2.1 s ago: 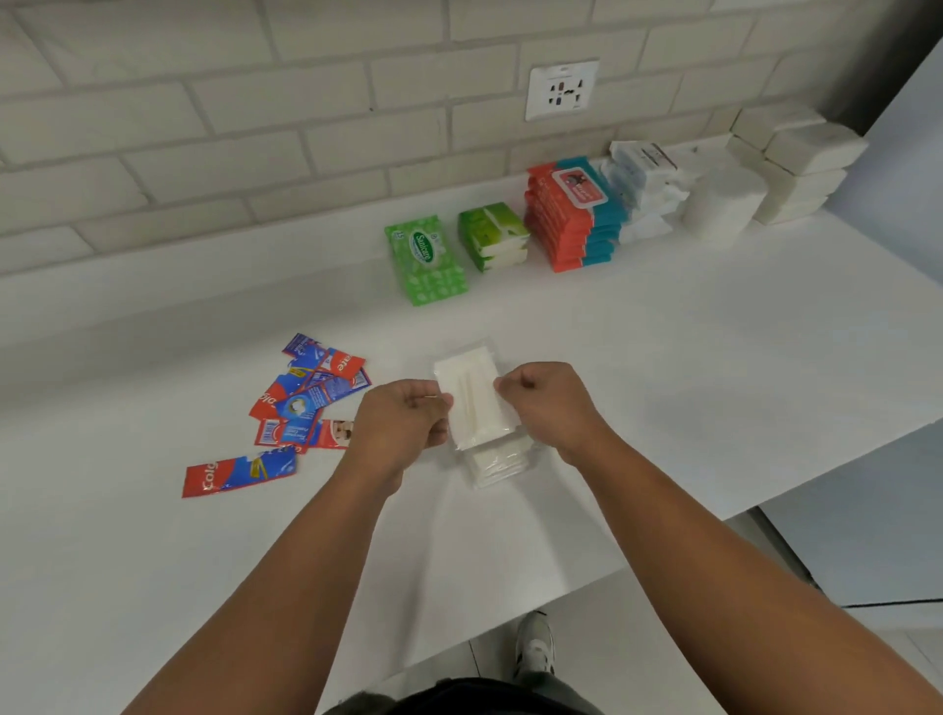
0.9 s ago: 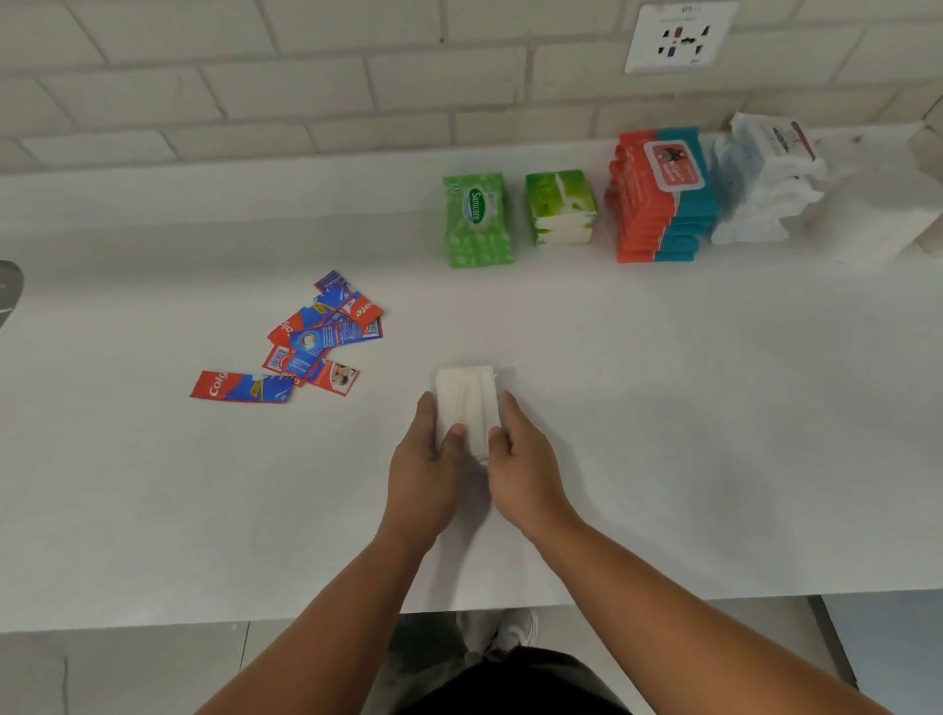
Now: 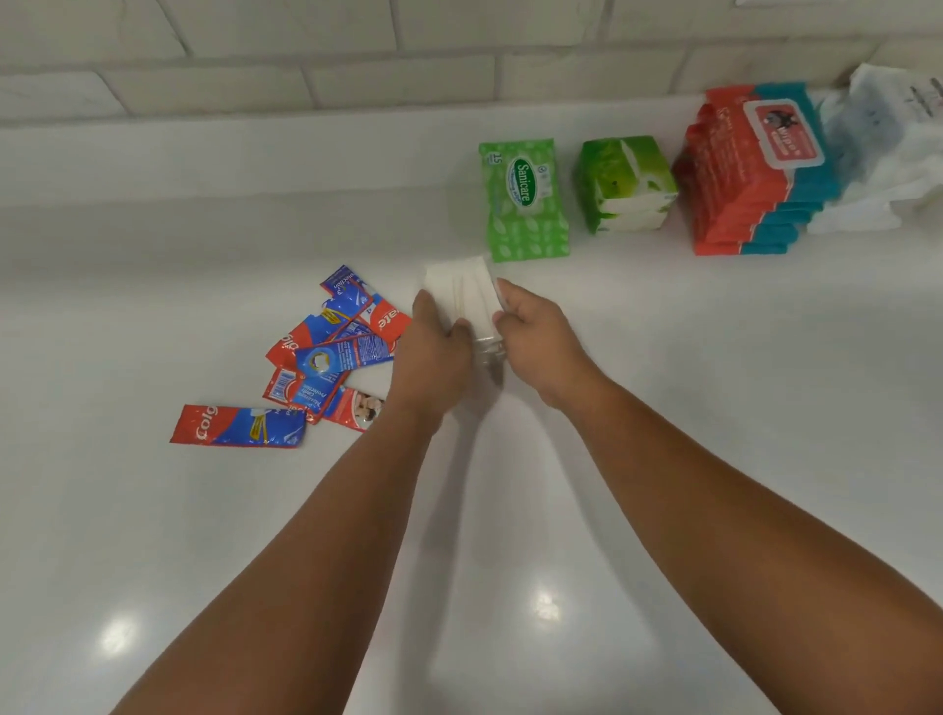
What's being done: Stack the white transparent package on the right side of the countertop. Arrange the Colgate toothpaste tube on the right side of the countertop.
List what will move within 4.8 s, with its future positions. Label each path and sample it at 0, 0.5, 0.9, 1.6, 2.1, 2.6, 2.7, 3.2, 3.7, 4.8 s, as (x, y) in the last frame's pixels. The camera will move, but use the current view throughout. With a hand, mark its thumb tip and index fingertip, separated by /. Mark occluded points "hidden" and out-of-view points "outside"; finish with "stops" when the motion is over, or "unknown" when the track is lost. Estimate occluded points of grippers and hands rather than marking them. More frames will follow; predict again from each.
white tissue pack in clear wrap: (463, 296) (424, 234) (415, 195) stops
stack of white tissue packs in clear wrap: (471, 321) (427, 255) (418, 217) (417, 203) (418, 230) stops
Colgate sachet printed 'ate': (365, 305) (365, 305) (365, 305) (365, 305) (365, 305) (312, 267) (312, 280) (304, 336) (386, 396) (522, 513)
Colgate sachet printed 'Colg' with blue back: (348, 355) (348, 355) (348, 355) (348, 355) (348, 355) (323, 362) (324, 374) (331, 439) hidden (428, 432)
Colgate sachet printed 'ate' with blue back: (315, 386) (315, 386) (315, 386) (315, 386) (315, 386) (315, 386) (315, 386) (315, 477) hidden (377, 573)
Colgate sachet printed 'Colg': (309, 333) (309, 333) (309, 333) (309, 333) (309, 333) (311, 310) (313, 321) (323, 398) (317, 415) (317, 415)
left hand: (456, 323)/(447, 318) (406, 258)/(402, 257) (394, 214)/(400, 212) (398, 204)/(390, 211) (307, 228)/(310, 213) (308, 316)/(295, 286) (306, 327)/(295, 293) (297, 351)/(302, 358) (379, 406)/(386, 409) (436, 443)/(434, 460)
right hand: (499, 318)/(487, 286) (450, 253)/(459, 226) (442, 225)/(438, 193) (440, 212)/(430, 184) (387, 238)/(382, 214) (332, 314)/(325, 274) (334, 323)/(328, 282) (340, 381)/(345, 351) (411, 387)/(412, 398) (511, 504)/(498, 448)

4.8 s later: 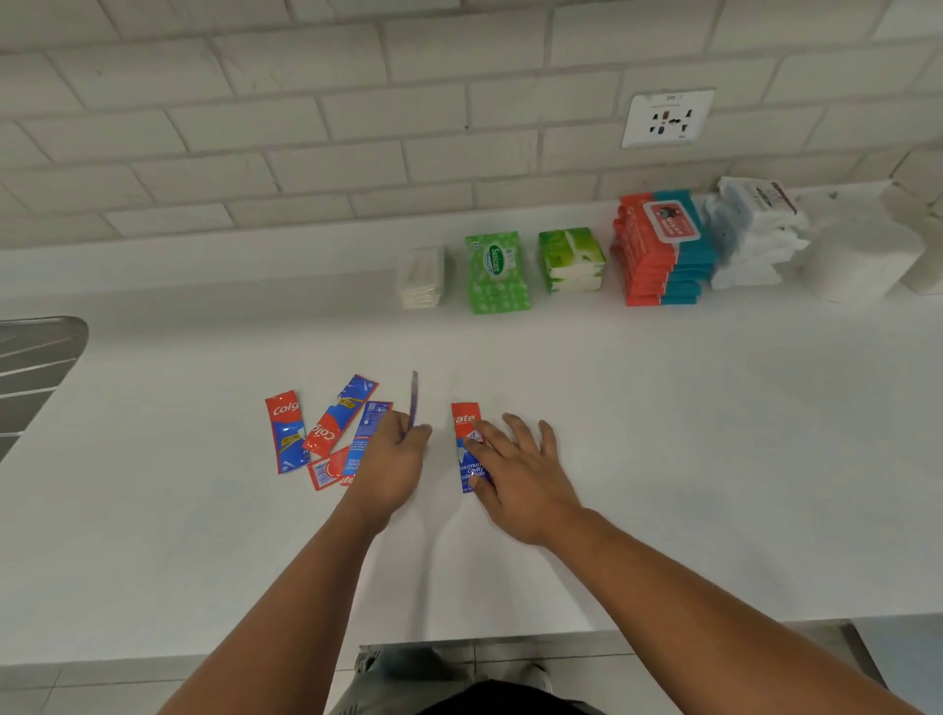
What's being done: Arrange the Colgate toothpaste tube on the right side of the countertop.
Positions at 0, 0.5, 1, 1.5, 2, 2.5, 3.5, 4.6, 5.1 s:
Colgate sachet printed 'Colg' with blue back: (413, 404) (462, 445) (456, 436) (454, 432) (441, 425) (461, 437) (463, 449) stops
Colgate sachet printed 'ate' with blue back: (365, 439) (365, 439) (365, 439) (365, 439) (365, 439) (365, 439) (375, 411) (455, 433) (462, 444)
left hand: (421, 422)/(420, 436) (450, 434)/(456, 431) (444, 441)/(434, 424) (437, 411)/(447, 406) (436, 429)/(432, 439) (457, 443)/(441, 445) (368, 428)/(366, 424) (447, 435)/(448, 447) (451, 442)/(446, 460)
right hand: (477, 475)/(471, 439) (488, 466)/(482, 422) (486, 470)/(477, 435) (473, 443)/(461, 424) (496, 434)/(480, 420) (487, 459)/(474, 421) (463, 481)/(468, 423) (473, 439)/(476, 439) (472, 489)/(486, 423)

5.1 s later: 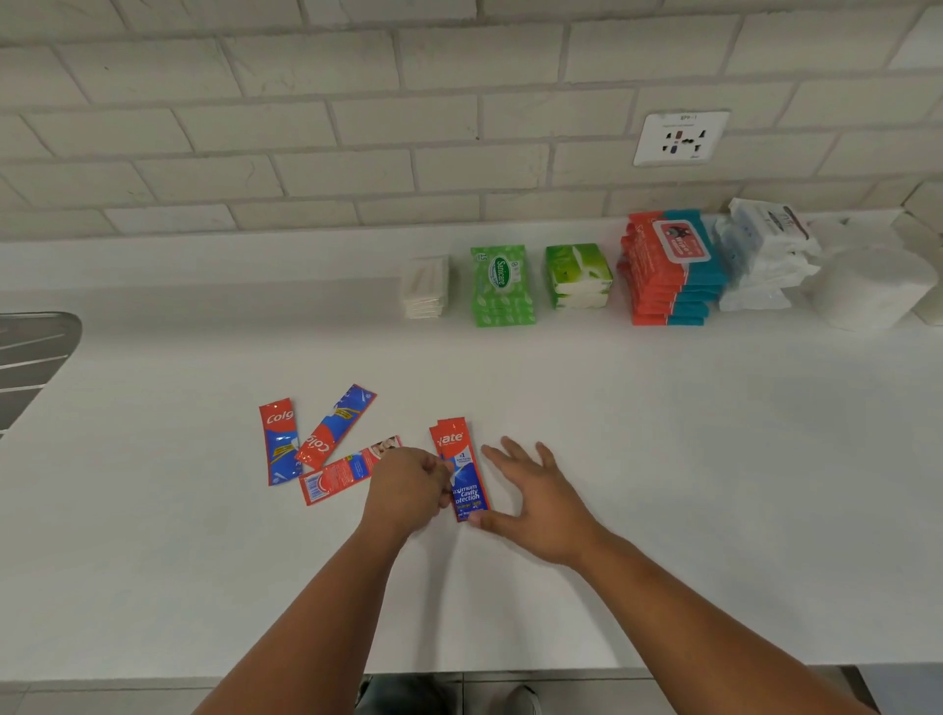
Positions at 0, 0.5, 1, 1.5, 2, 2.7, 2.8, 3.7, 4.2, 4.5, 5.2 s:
Colgate sachet printed 'ate' with blue back: (463, 469) (459, 470) (462, 465) (446, 441) (394, 365) (352, 309) (349, 304) (353, 310) (354, 303) (359, 292) (361, 293)
left hand: (449, 460)/(443, 477) (442, 461)/(427, 447) (479, 518)/(454, 448) (464, 501)/(448, 458) (415, 409)/(404, 373) (371, 351)/(359, 322) (370, 345)/(357, 315) (365, 346)/(356, 320) (363, 336)/(357, 316) (365, 324)/(361, 303) (360, 320)/(358, 309)
right hand: (470, 511)/(486, 441) (470, 513)/(474, 447) (482, 506)/(471, 453) (475, 478)/(461, 436) (438, 405)/(416, 373) (378, 348)/(373, 318) (368, 340)/(368, 314) (368, 311)/(371, 299) (369, 292)/(356, 298) (358, 283)/(352, 280) (355, 278)/(361, 282)

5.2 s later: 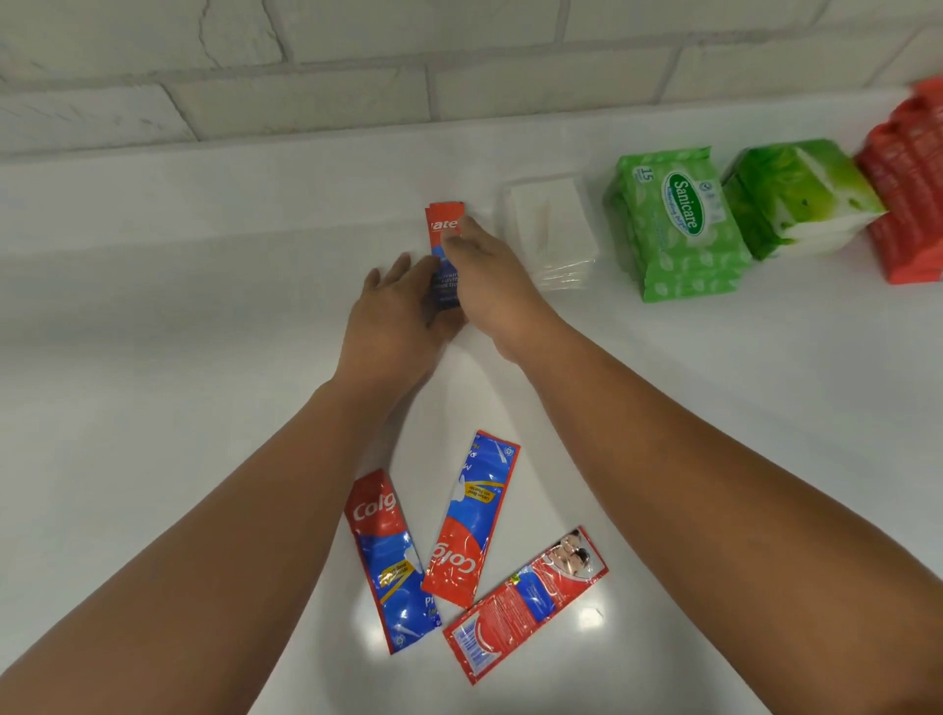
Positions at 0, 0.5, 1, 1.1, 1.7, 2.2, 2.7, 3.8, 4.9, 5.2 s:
Colgate sachet printed 'Colg': (471, 517) (471, 517) (512, 546) (532, 560) (710, 643) outside outside hidden hidden hidden
Colgate sachet with red photo back: (526, 603) (526, 603) (526, 603) (526, 603) (569, 654) outside outside outside stops
Colgate sachet printed 'Colg': (390, 560) (390, 560) (390, 560) (390, 560) (390, 560) (390, 560) (390, 560) (391, 571) (639, 650) (709, 636)
left hand: (457, 305)/(443, 280) (431, 442)/(418, 421) (474, 562)/(464, 538) (500, 573)/(490, 554) (555, 654)/(536, 641) (704, 693)/(709, 684) (668, 629)/(670, 666) (404, 593)/(363, 557) (609, 636)/(626, 660) (671, 617)/(677, 635)
right hand: (446, 231)/(443, 232) (493, 427)/(465, 392) (522, 535)/(504, 505) (537, 560)/(524, 536) (716, 628)/(714, 615) (755, 675)/(709, 667) (777, 613)/(746, 600) (551, 621)/(526, 567) (654, 611)/(638, 634) (779, 616)/(751, 629)

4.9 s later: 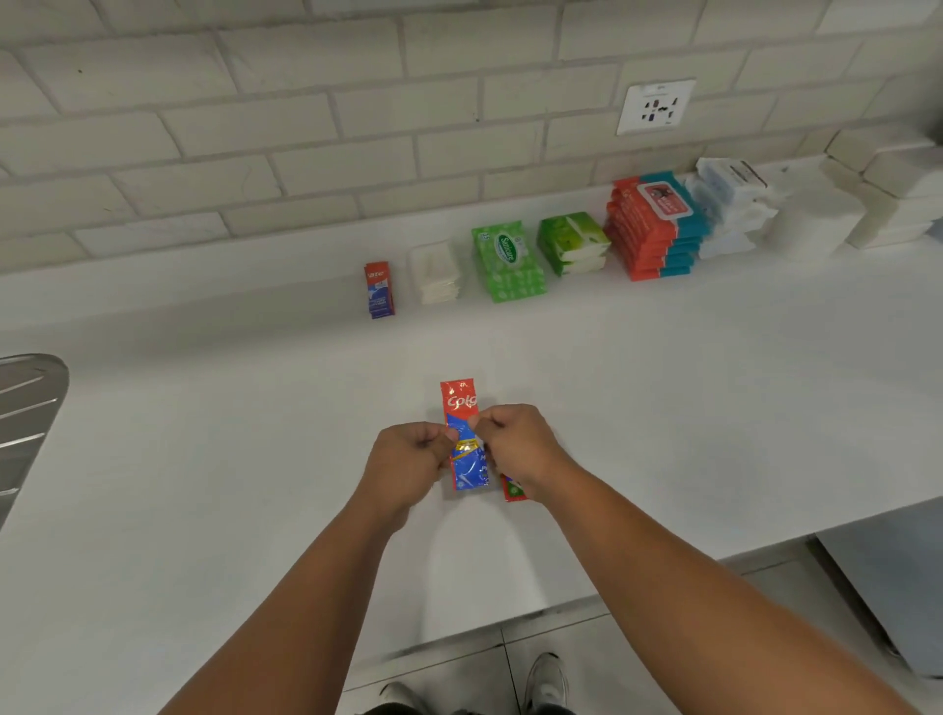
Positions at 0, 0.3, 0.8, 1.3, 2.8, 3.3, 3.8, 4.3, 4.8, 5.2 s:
Colgate sachet with red photo back: (513, 486) (513, 486) (513, 486) (543, 449) hidden hidden hidden hidden hidden hidden
Colgate sachet printed 'Colg': (464, 435) (492, 433) (491, 452) (483, 454) (487, 450) (451, 436) (380, 400) (369, 346) (373, 320) (373, 307)
left hand: (450, 432)/(458, 440) (489, 432)/(493, 440) (495, 444)/(478, 446) (528, 494)/(496, 450) (534, 499)/(513, 453) (488, 479)/(470, 444) (392, 427)/(375, 395) (360, 362)/(349, 341) (360, 332)/(351, 313) (363, 318)/(354, 302)
right hand: (472, 419)/(471, 439) (539, 419)/(526, 427) (539, 470)/(530, 429) (535, 486)/(525, 432) (536, 486)/(522, 447) (494, 461)/(480, 425) (400, 414)/(395, 383) (384, 329)/(390, 303) (381, 317)/(379, 291) (385, 317)/(380, 300)

